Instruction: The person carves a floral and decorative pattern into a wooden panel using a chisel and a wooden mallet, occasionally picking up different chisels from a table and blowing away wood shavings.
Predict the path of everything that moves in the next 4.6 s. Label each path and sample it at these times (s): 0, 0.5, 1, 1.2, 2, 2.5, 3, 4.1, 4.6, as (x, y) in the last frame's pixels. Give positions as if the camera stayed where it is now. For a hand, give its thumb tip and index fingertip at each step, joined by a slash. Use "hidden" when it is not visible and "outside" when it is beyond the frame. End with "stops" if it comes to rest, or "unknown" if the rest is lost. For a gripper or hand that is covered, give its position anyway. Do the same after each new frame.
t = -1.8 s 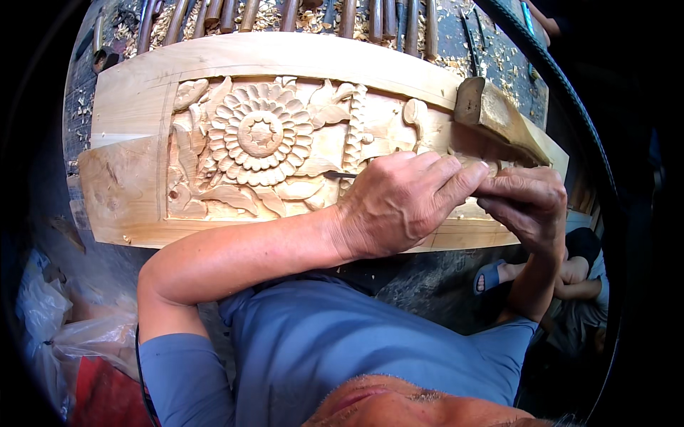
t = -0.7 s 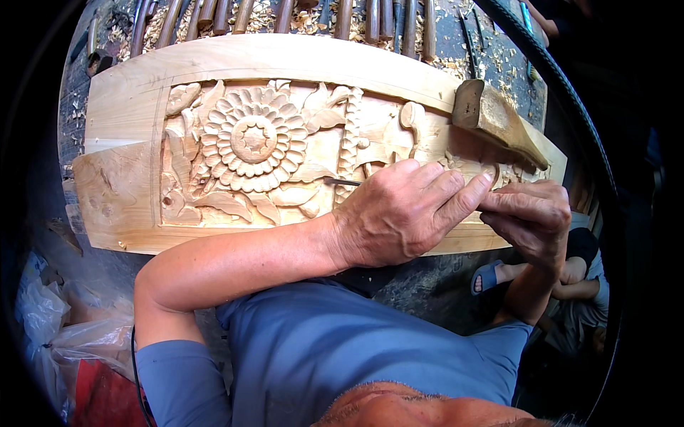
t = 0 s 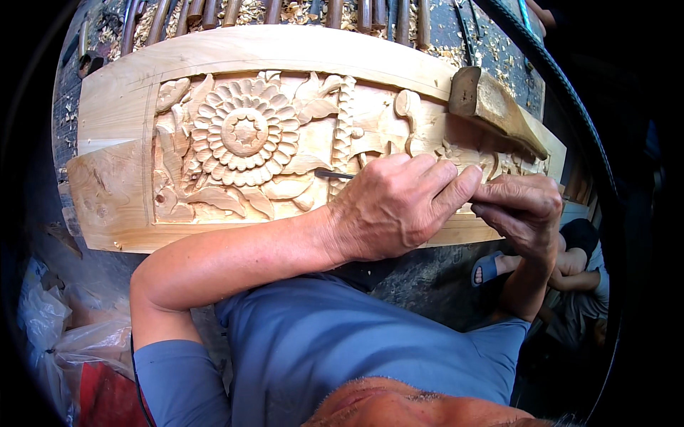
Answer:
wooden-handled carving chisel: (406, 187) (408, 181) (405, 177) (405, 177) (407, 178) (405, 184) (411, 183) (405, 173) (403, 169)
left hand: (441, 200)/(473, 167) (445, 191)/(470, 157) (439, 184)/(476, 147) (438, 185)/(472, 149) (444, 190)/(469, 151) (444, 193)/(461, 162) (448, 196)/(470, 158) (438, 180)/(471, 139) (431, 176)/(466, 132)
right hand: (474, 206)/(470, 187) (478, 198)/(472, 176) (476, 191)/(470, 170) (474, 191)/(468, 170) (477, 194)/(474, 174) (473, 200)/(471, 180) (480, 198)/(476, 178) (478, 188)/(470, 163) (476, 180)/(467, 155)

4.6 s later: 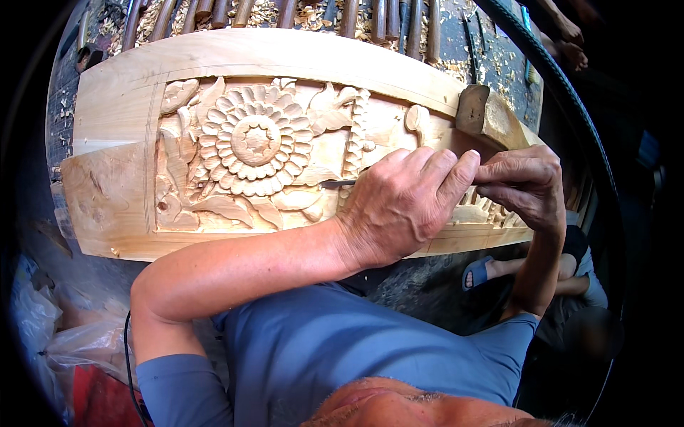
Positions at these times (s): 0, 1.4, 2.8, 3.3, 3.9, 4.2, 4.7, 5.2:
wooden-handled carving chisel: (410, 181) (412, 167) (409, 170) (405, 173) (404, 182) (411, 196) (414, 187) (414, 179)
left hand: (437, 190)/(473, 150) (438, 177)/(480, 124) (443, 179)/(472, 127) (440, 179)/(465, 130) (438, 188)/(473, 146) (450, 210)/(492, 174) (449, 199)/(489, 160) (451, 194)/(491, 149)
right hand: (479, 195)/(471, 171) (491, 169)/(480, 147) (482, 174)/(474, 152) (472, 177)/(465, 156) (468, 193)/(466, 173) (475, 217)/(475, 196) (479, 201)/(478, 185) (485, 191)/(485, 176)

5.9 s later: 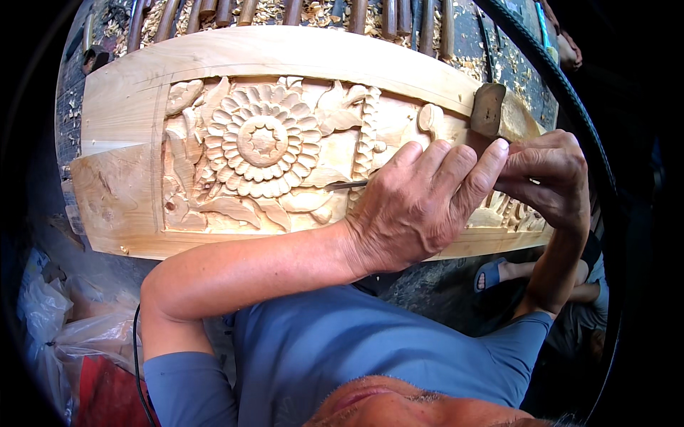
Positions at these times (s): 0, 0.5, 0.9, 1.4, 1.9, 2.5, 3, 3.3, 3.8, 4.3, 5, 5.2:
wooden-handled carving chisel: (423, 176) (420, 177) (420, 184) (427, 195) (426, 178) (424, 178) (421, 192) (422, 202) (419, 205) (418, 201) (411, 194) (413, 195)
left hand: (463, 188)/(499, 142) (460, 186)/(489, 139) (454, 191)/(498, 146) (470, 213)/(515, 178) (469, 196)/(506, 149) (463, 189)/(499, 136) (460, 199)/(505, 158) (466, 214)/(511, 179) (469, 222)/(508, 185) (468, 219)/(497, 178) (473, 210)/(511, 170) (475, 212)/(510, 175)
right hand: (493, 188)/(491, 169) (484, 188)/(482, 169) (484, 200)/(482, 180) (495, 215)/(496, 196) (500, 190)/(497, 168) (491, 188)/(486, 165) (487, 210)/(485, 190) (483, 229)/(483, 208) (476, 231)/(479, 216) (471, 227)/(476, 217) (468, 209)/(479, 206) (467, 213)/(481, 209)

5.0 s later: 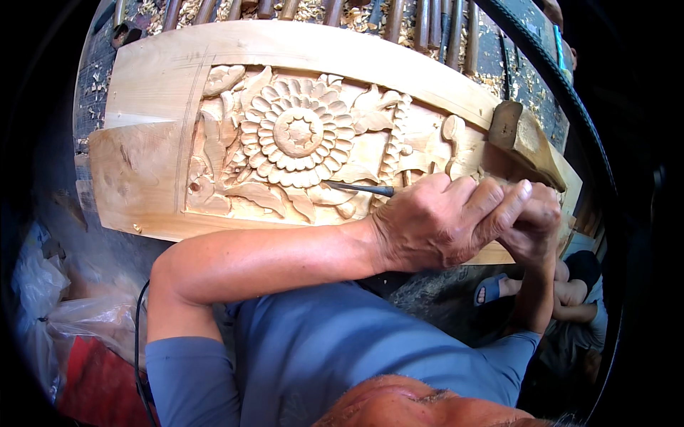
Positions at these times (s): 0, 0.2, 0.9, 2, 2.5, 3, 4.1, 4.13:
wooden-handled carving chisel: (430, 199) (432, 199) (479, 144) (488, 157) (436, 221) (419, 218) (413, 207) (412, 207)
left hand: (486, 218)/(523, 182) (488, 220)/(522, 186) (469, 244)/(497, 233) (144, 173)/(145, 170) (376, 226)/(392, 206) (367, 220)/(395, 192) (366, 214)/(384, 181) (367, 214)/(384, 182)
right hand: (481, 217)/(491, 214) (480, 220)/(493, 217) (499, 201)/(503, 182) (500, 193)/(500, 173) (472, 239)/(474, 224) (465, 250)/(467, 232) (471, 237)/(468, 216) (470, 237)/(467, 216)

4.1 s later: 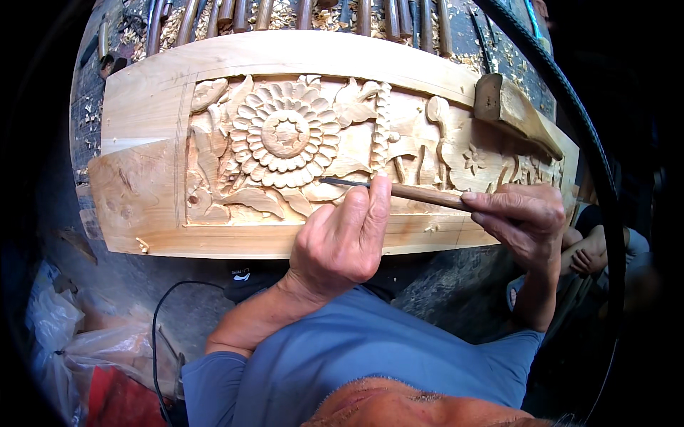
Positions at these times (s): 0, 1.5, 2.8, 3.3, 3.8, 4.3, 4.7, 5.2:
wooden-handled carving chisel: (408, 192) (413, 196) (421, 192) (419, 191) (409, 185) (407, 178) (404, 168) (431, 135)
left hand: (365, 207)/(376, 171) (367, 211)/(387, 179) (372, 212)/(392, 181) (369, 212)/(384, 182) (379, 206)/(377, 180) (379, 201)/(370, 174) (375, 195)/(366, 165) (373, 234)/(389, 210)
right hand: (472, 214)/(465, 192) (479, 216)/(475, 194) (486, 213)/(484, 194) (485, 211)/(480, 193) (480, 203)/(476, 184) (479, 190)/(476, 169) (472, 176)/(467, 158) (506, 179)/(501, 153)

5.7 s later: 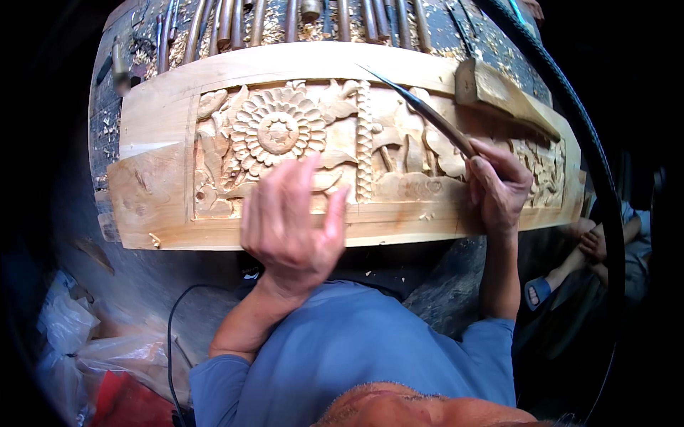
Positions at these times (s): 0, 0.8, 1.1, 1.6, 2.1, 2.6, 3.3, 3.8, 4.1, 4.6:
wooden-handled carving chisel: (431, 115) (417, 136) (403, 193) (398, 190) (394, 185) (395, 195) (410, 196) (415, 185) (418, 182) (420, 178)
left hand: (339, 184)/(312, 155) (305, 190)/(289, 171) (359, 202)/(387, 172) (353, 206)/(378, 167) (352, 202)/(375, 163) (358, 207)/(377, 173) (366, 209)/(383, 180) (363, 206)/(382, 176) (363, 205)/(381, 175) (376, 199)/(378, 172)
right hand: (472, 160)/(469, 139) (452, 163)/(447, 144) (458, 219)/(456, 201) (460, 213)/(453, 193) (459, 206)/(453, 186) (462, 214)/(456, 196) (476, 211)/(470, 191) (479, 198)/(474, 179) (485, 196)/(478, 176) (489, 192)/(480, 172)

